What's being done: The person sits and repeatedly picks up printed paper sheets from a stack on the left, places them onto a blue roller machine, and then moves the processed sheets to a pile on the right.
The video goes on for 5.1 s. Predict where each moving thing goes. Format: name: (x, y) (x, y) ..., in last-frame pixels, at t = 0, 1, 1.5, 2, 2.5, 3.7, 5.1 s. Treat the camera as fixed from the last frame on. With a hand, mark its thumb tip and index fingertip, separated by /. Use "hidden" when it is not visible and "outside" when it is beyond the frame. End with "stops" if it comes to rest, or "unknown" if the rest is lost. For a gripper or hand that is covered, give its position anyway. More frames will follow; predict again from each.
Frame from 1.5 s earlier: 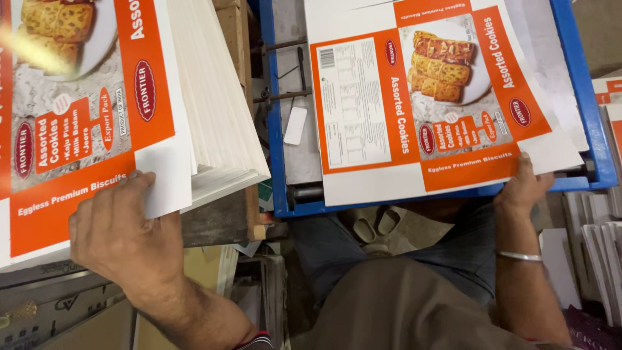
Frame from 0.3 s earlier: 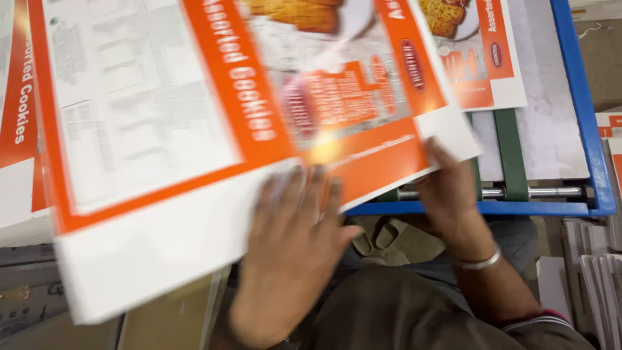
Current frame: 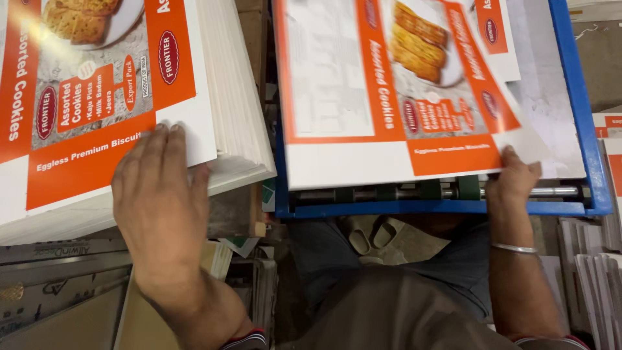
orange printed cookie box sheet: (398, 83) (445, 96) (457, 56) (457, 56) (457, 56) hidden hidden
orange printed cookie box sheet: (87, 83) (104, 73) (103, 65) (173, 94) (355, 85) (445, 100) (483, 29)
orange printed cookie box sheet: hidden hidden hidden hidden (85, 80) (103, 67) (362, 88)
left hand: (214, 167)/(181, 132) (184, 165)/(171, 151) (178, 180)/(164, 154) (321, 190)/(312, 149) (246, 188)/(201, 152) (174, 167)/(163, 152) (250, 195)/(211, 156)
right hand: (508, 146)/(524, 133) (536, 178)/(553, 166) (480, 170)/(475, 165) (415, 190)/(393, 157) (487, 131)/(496, 113) (525, 163)/(533, 155) (492, 132)/(503, 115)

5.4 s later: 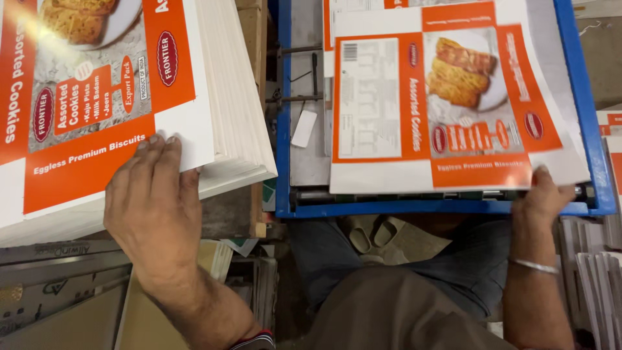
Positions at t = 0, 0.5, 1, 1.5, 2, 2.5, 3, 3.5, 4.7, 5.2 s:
orange printed cookie box sheet: (447, 102) (443, 142) (445, 93) (433, 66) (433, 66) (433, 66) (433, 66) hidden hidden hidden
orange printed cookie box sheet: (87, 83) (103, 74) (97, 75) (71, 68) (238, 100) (439, 94) (445, 137) (444, 95) (485, 38) (485, 38)
orange printed cookie box sheet: hidden hidden hidden (164, 98) (164, 98) (85, 90) (102, 73) (95, 73) (278, 93) (450, 103)
orange printed cookie box sheet: hidden hidden hidden hidden hidden hidden hidden hidden (42, 117) (89, 85)
left hand: (193, 169)/(173, 144) (179, 176)/(173, 165) (185, 178)/(172, 169) (95, 165)/(88, 150) (390, 243)/(367, 189) (186, 171)/(170, 146) (169, 179)/(168, 154) (174, 176)/(169, 159) (307, 229)/(273, 189) (190, 171)/(160, 145)
right hand: (537, 167)/(556, 152) (539, 217)/(556, 201) (508, 165)/(513, 161) (459, 166)/(448, 158) (430, 153)/(422, 129) (522, 158)/(541, 144) (533, 214)/(549, 199) (513, 160)/(522, 154) (461, 135)/(463, 116) (544, 175)/(559, 158)

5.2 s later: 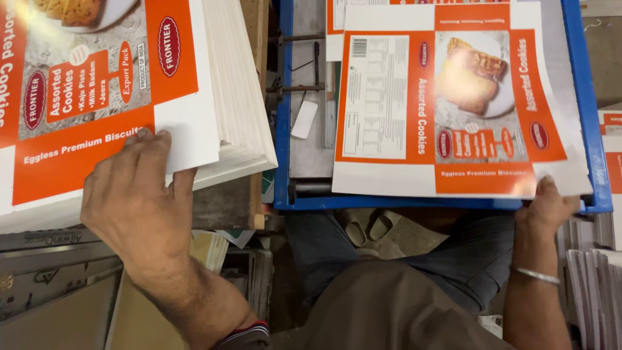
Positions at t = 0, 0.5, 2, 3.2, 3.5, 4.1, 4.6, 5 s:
orange printed cookie box sheet: (452, 102) (447, 129) (495, 45) (495, 45) hidden hidden hidden hidden
orange printed cookie box sheet: (87, 73) (107, 67) (246, 95) (449, 110) (448, 85) (443, 48) stops
orange printed cookie box sheet: hidden hidden (16, 103) (103, 60) (98, 54) (128, 71) (340, 72) (450, 85)
orange printed cookie box sheet: hidden hidden hidden hidden hidden hidden (65, 81) (91, 57)
left hand: (190, 165)/(160, 138) (180, 169)/(157, 151) (343, 230)/(317, 183) (167, 173)/(162, 149) (162, 172)/(161, 154) (216, 168)/(207, 140) (300, 209)/(271, 169) (192, 155)/(172, 127)
right hand: (543, 177)/(559, 160) (544, 209)/(559, 193) (435, 142)/(432, 119) (538, 180)/(555, 165) (519, 155)/(519, 151) (433, 164)/(411, 145) (476, 124)/(482, 103) (534, 155)/(556, 141)

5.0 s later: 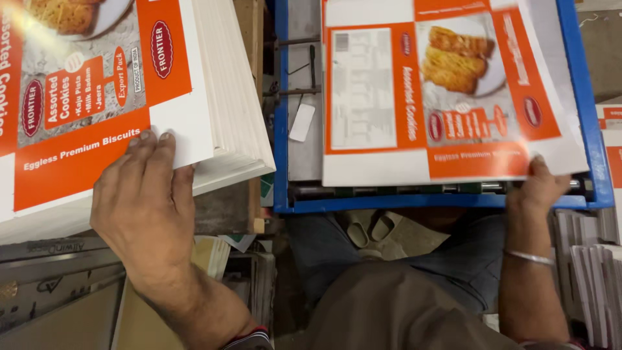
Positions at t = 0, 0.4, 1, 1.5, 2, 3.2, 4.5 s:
orange printed cookie box sheet: (442, 89) (445, 127) (442, 85) (451, 52) (451, 52) (451, 52) hidden
orange printed cookie box sheet: (83, 78) (99, 78) (93, 68) (62, 76) (244, 109) (448, 113) (452, 53)
orange printed cookie box sheet: hidden hidden hidden (177, 95) (177, 95) (98, 66) (237, 116)
left hand: (187, 167)/(166, 140) (175, 175)/(166, 157) (174, 173)/(163, 161) (129, 160)/(123, 137) (326, 226)/(299, 181) (172, 166)/(154, 161) (335, 213)/(311, 172)
right hand: (532, 156)/(553, 142) (539, 210)/(556, 191) (504, 162)/(505, 157) (446, 162)/(432, 152) (438, 132)/(435, 107) (543, 183)/(559, 167) (433, 118)/(423, 93)

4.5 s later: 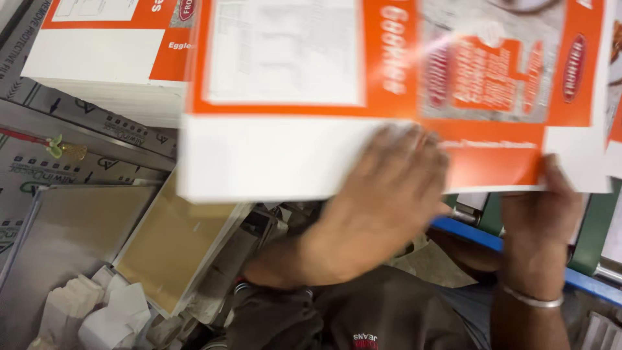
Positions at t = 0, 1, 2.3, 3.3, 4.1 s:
orange printed cookie box sheet: (398, 73) (539, 170) outside outside hidden
orange printed cookie box sheet: (112, 34) outside outside (521, 99) (552, 131)
orange printed cookie box sheet: hidden hidden (303, 49) (303, 49) outside
left hand: (436, 204)/(434, 156) (297, 99)/(296, 70) (217, 61)/(221, 43) (306, 104)/(304, 62) (305, 89)/(293, 76)
right hand: (556, 157)/(553, 128) (602, 295)/outside (511, 182)/(498, 165) (616, 210)/outside outside

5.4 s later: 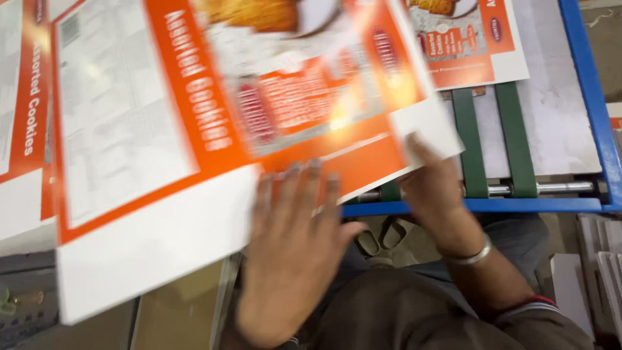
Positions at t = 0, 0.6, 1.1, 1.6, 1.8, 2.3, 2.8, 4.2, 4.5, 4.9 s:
orange printed cookie box sheet: (224, 112) (430, 93) (439, 104) (419, 59) (419, 59) (419, 59) hidden hidden hidden hidden
orange printed cookie box sheet: (21, 112) (90, 113) (104, 94) (103, 92) (73, 94) (188, 142) (405, 80) (422, 65) stops
orange printed cookie box sheet: hidden hidden hidden hidden (164, 136) (164, 136) (164, 136) (99, 92) (103, 93) (226, 102)
left hand: (356, 226)/(328, 176) (185, 185)/(168, 163) (173, 180)/(166, 165) (176, 200)/(162, 165) (113, 185)/(98, 155) (361, 198)/(336, 154) (194, 166)/(161, 136) (151, 188)/(136, 168) (155, 175)/(149, 162) (383, 270)/(362, 215)
right hand: (414, 140)/(408, 115) (541, 159)/(560, 141) (547, 172)/(564, 154) (489, 157)/(482, 152) (466, 157)/(458, 152) (390, 148)/(372, 119) (520, 134)/(531, 115) (461, 166)/(455, 161) (420, 161)/(406, 148) (419, 142)/(415, 122)

